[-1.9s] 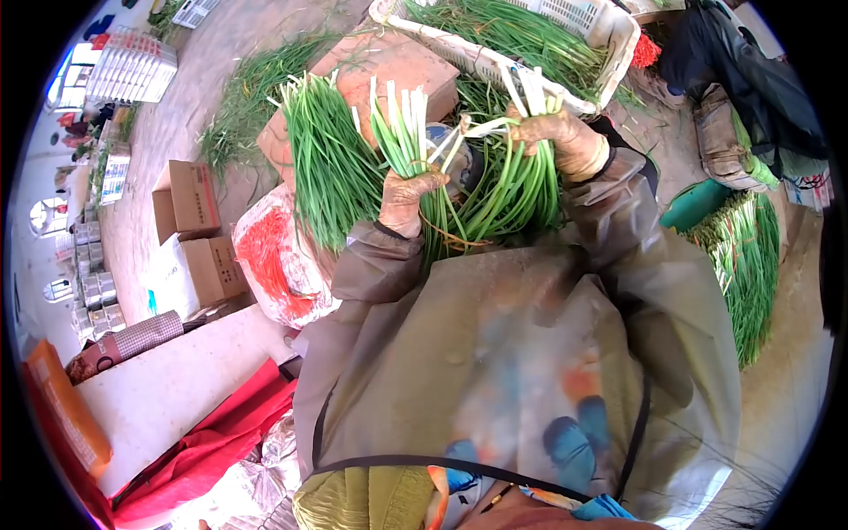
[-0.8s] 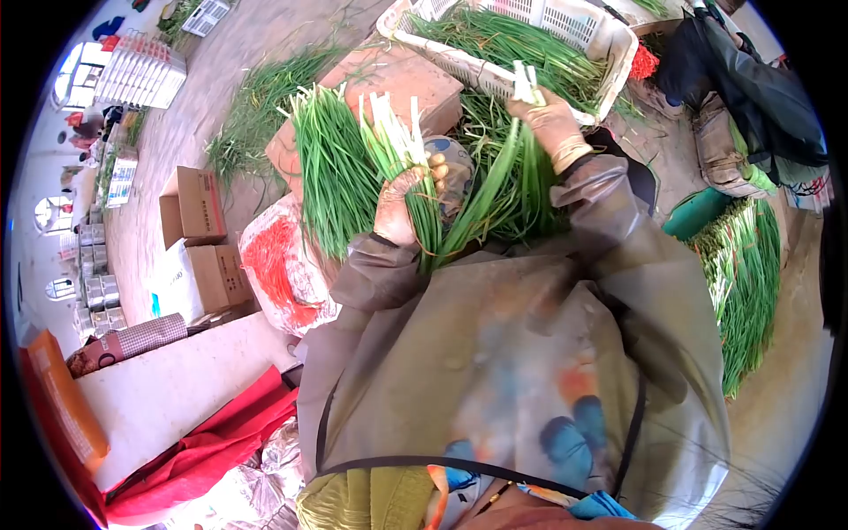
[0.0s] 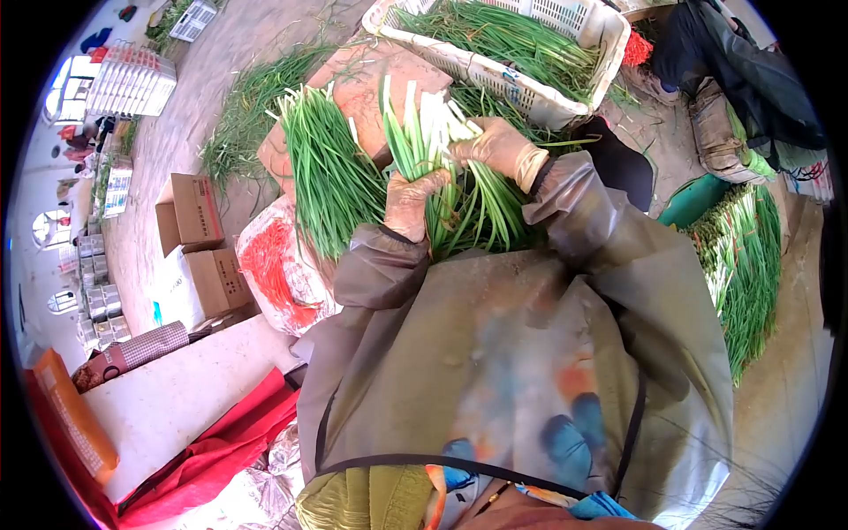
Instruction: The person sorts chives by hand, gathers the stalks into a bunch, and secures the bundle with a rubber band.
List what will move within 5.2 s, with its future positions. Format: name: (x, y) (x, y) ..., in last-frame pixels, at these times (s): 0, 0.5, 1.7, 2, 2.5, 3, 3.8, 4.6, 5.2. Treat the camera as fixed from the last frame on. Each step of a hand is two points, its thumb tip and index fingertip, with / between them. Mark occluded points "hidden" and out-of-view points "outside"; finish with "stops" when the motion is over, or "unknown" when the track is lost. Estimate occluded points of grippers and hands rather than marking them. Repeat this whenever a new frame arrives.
bunch of cleaned chives: (490, 188) (496, 195) (485, 185) (543, 131) (538, 172) (501, 184) (584, 129) (518, 169) (506, 175)
handful of unsorted chives: (421, 166) (421, 172) (420, 171) (373, 183) (394, 168) (417, 163) (393, 171) (401, 167) (428, 150)
left hand: (448, 176)/(444, 154) (445, 185)/(443, 165) (443, 183)/(438, 163) (390, 179)/(391, 170) (410, 165)/(420, 155) (440, 172)/(444, 156) (412, 171)/(415, 156) (420, 172)/(425, 164) (457, 164)/(450, 150)
right hand: (449, 153)/(448, 143) (464, 173)/(464, 167) (449, 140)/(451, 128) (565, 41)/(565, 37) (526, 103)/(512, 96) (462, 142)/(461, 134) (616, 34)/(606, 25) (486, 96)/(489, 95) (462, 122)/(461, 118)

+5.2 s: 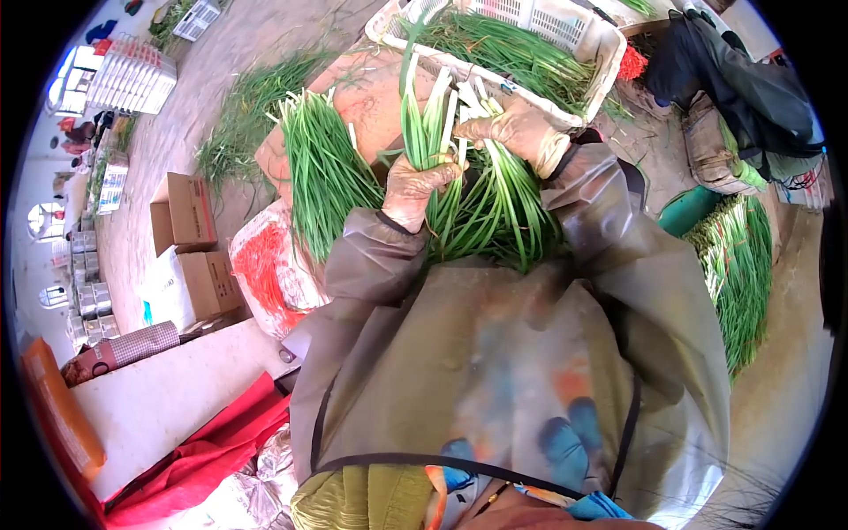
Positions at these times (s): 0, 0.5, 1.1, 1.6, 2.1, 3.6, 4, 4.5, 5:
bunch of cleaned chives: (504, 183) (503, 194) (546, 170) (511, 175) (530, 171) (520, 163) (613, 113) (541, 149) (523, 156)
handful of unsorted chives: (428, 156) (417, 157) (416, 164) (409, 163) (422, 170) (422, 161) (370, 193) (407, 115) (448, 140)
left hand: (456, 170)/(450, 157) (445, 167)/(439, 155) (431, 166)/(440, 157) (423, 167)/(427, 156) (437, 170)/(441, 158) (449, 180)/(444, 165) (390, 189)/(386, 181) (421, 137)/(444, 123) (450, 162)/(474, 164)
right hand: (463, 130)/(462, 126) (459, 160)/(462, 148) (541, 102)/(526, 102) (484, 111)/(485, 103) (512, 106)/(509, 101) (516, 81)/(508, 74) (674, 19)/(661, 3) (546, 65)/(531, 57) (487, 88)/(482, 81)

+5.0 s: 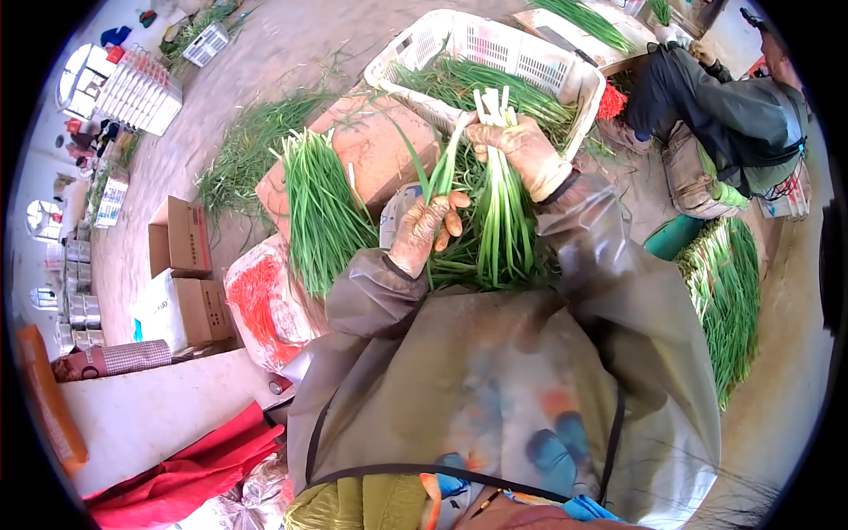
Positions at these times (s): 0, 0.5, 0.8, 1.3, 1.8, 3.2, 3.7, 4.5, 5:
bunch of cleaned chives: (504, 192) (521, 179) (573, 135) (672, 59) (485, 154) (316, 129) (331, 183) (361, 215) (332, 191)
handful of unsorted chives: (439, 179) (458, 174) hidden hidden hidden hidden hidden hidden hidden
left hand: (440, 198)/(461, 201) (445, 173)/(449, 176) (471, 181)/(480, 184) (449, 214)/(454, 201) (452, 81)/(479, 35) (142, 123)/(158, 97) (188, 176)/(211, 149) (328, 183)/(361, 139) (241, 184)/(251, 154)
right hand: (473, 132)/(468, 126) (506, 109)/(504, 97) (607, 16)/(596, 8) unknown

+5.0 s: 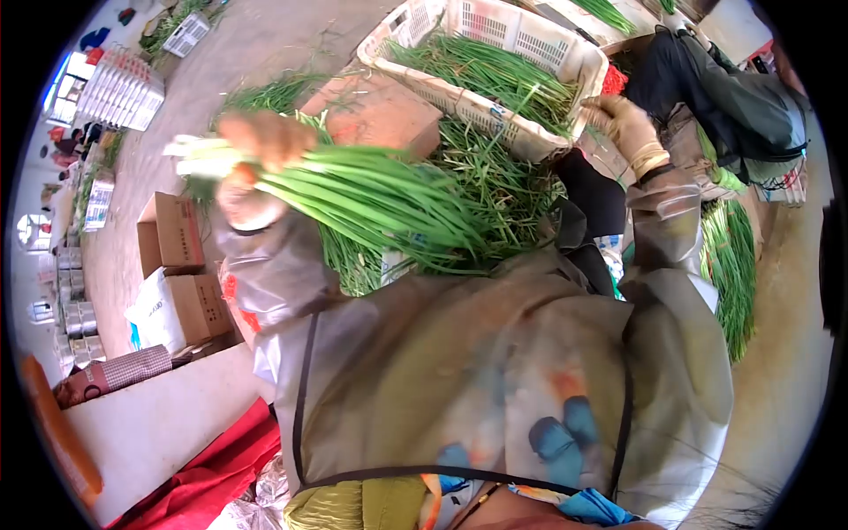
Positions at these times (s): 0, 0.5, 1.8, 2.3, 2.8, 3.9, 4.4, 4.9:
bunch of cleaned chives: (351, 185) (350, 98) (315, 185) (324, 183) (315, 192) (307, 190) (310, 194) (315, 201)
large bundle of aligned chives: (347, 254) (347, 254) (317, 186) (326, 184) (316, 192) (308, 191) (312, 196) (317, 203)
red rubber band: hidden hidden (335, 129) (335, 129) (335, 129) (268, 193) (306, 127) (289, 159)
left hand: (243, 183)/(252, 146) (485, 167)/(485, 168) (290, 163)/(281, 168) (314, 162)/(279, 173) (313, 186)/(290, 177) (263, 209)/(259, 209) (293, 152)/(293, 155) (294, 165)/(296, 158)
right hand: (588, 117)/(588, 107) (554, 148)/(544, 128) (298, 171)/(313, 158) (318, 144)/(333, 134) (292, 172)/(313, 137) (295, 170)/(316, 136) (298, 176)/(315, 142) (301, 173)/(316, 143)

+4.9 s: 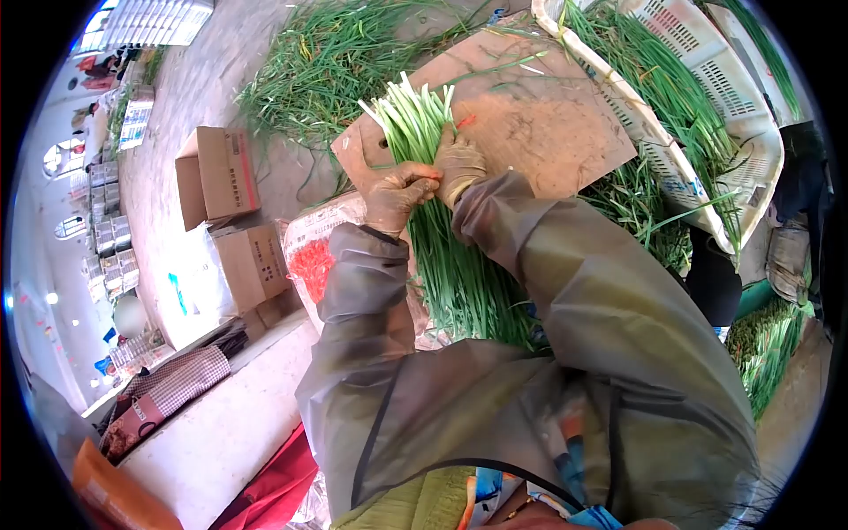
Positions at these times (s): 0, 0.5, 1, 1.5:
bunch of cleaned chives: (444, 219) (453, 214) (462, 205) (448, 211)
large bundle of aligned chives: (444, 219) (453, 214) (462, 205) (448, 211)
red rubber band: (427, 174) (403, 167) (402, 168) (434, 129)
left hand: (432, 181)/(435, 170) (461, 146)/(460, 143) (456, 141)/(454, 139) (433, 145)/(423, 120)
right hand: (426, 170)/(453, 128) (471, 170)/(477, 157) (477, 150)/(478, 147) (464, 149)/(466, 151)

